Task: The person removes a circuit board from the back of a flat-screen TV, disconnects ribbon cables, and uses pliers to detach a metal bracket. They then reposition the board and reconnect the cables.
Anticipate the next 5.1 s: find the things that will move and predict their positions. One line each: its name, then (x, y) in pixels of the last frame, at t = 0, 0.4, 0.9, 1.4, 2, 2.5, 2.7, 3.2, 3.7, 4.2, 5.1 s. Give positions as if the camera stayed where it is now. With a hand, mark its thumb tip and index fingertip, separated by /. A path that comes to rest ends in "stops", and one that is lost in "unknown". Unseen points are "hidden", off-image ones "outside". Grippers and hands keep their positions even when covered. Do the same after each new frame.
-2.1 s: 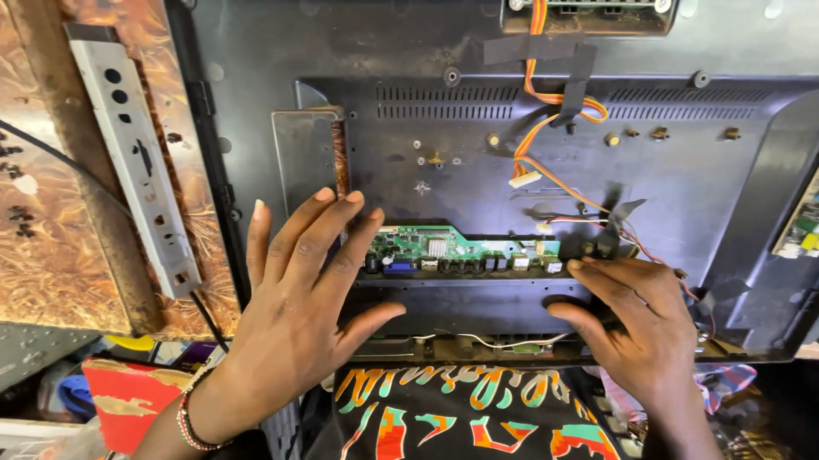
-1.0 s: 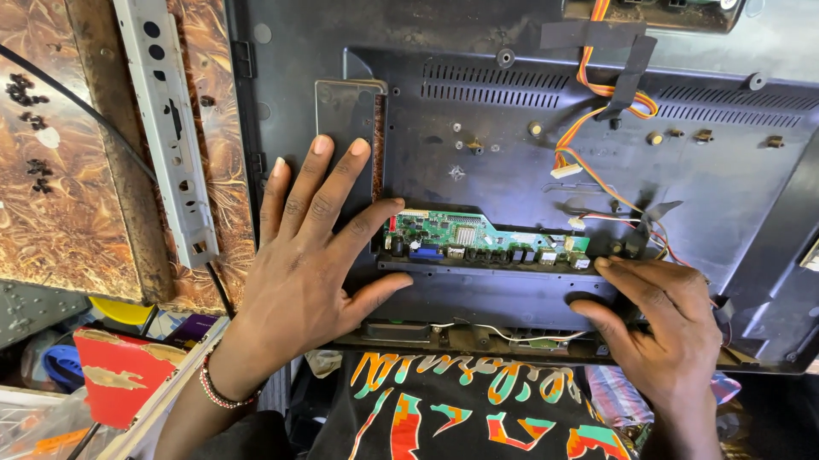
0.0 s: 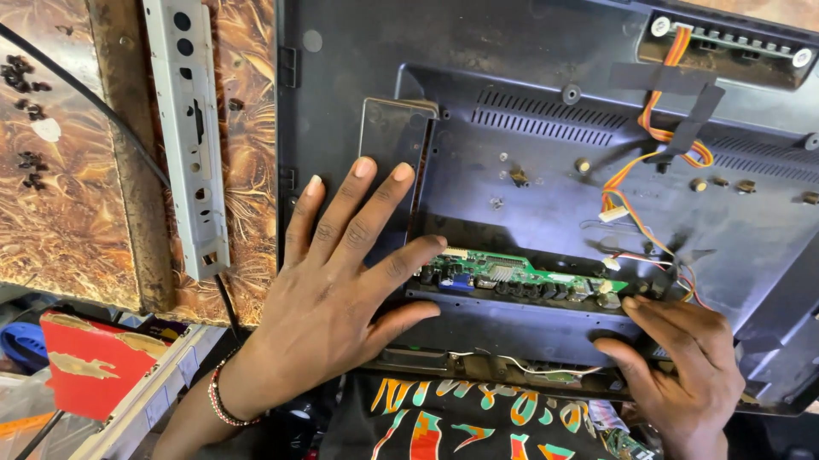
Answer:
green circuit board: (518, 277) (519, 276) (520, 277) (518, 276) (517, 277) (516, 276) (515, 276) (523, 293) (527, 302) (584, 295) outside
left hand: (445, 305)/(436, 243) (442, 302)/(434, 245) (444, 304)/(433, 247) (444, 304)/(435, 245) (443, 306)/(434, 244) (443, 308)/(434, 242) (444, 307)/(433, 241) (442, 320)/(425, 275) (441, 351)/(420, 321) (445, 383)/(428, 343) outside
right hand: (597, 341)/(636, 305) (600, 341)/(638, 305) (599, 343)/(638, 306) (598, 343)/(637, 306) (598, 341)/(636, 306) (598, 341)/(637, 304) (598, 340)/(636, 303) (605, 361)/(646, 301) (505, 286)/(515, 244) (567, 289)/(570, 260) outside

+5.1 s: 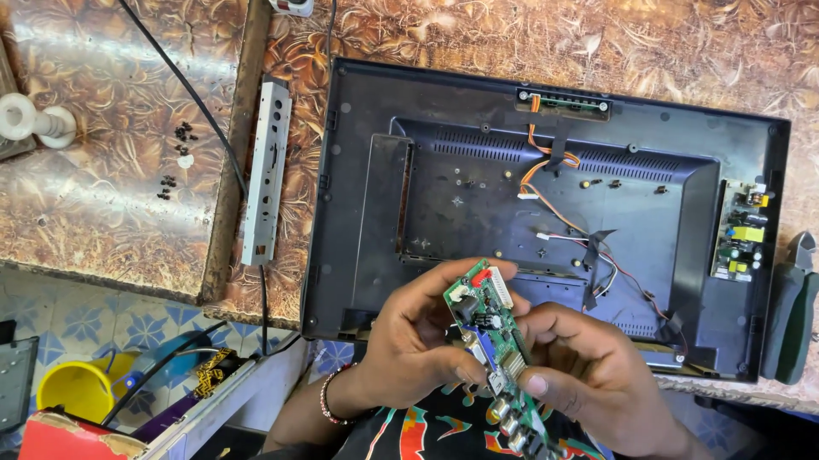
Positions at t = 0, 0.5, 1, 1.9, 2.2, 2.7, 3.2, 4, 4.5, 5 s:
green circuit board: (504, 358) (494, 349) (507, 356) (500, 349) (504, 347) (498, 334) stops
left hand: (484, 373)/(506, 269) (483, 340)/(506, 253) (499, 348)/(521, 260) (475, 354)/(525, 280) (476, 351)/(526, 278) (471, 312)/(524, 257) (484, 314)/(515, 297) (484, 323)/(524, 305) (483, 326)/(519, 315) (483, 328)/(521, 311)
right hand: (528, 372)/(503, 343) (507, 313)/(511, 302) (512, 322)/(525, 318) (508, 335)/(519, 321) (512, 336)/(518, 322) (533, 342)/(554, 324) (553, 353)/(543, 315) (543, 371)/(537, 323) stops

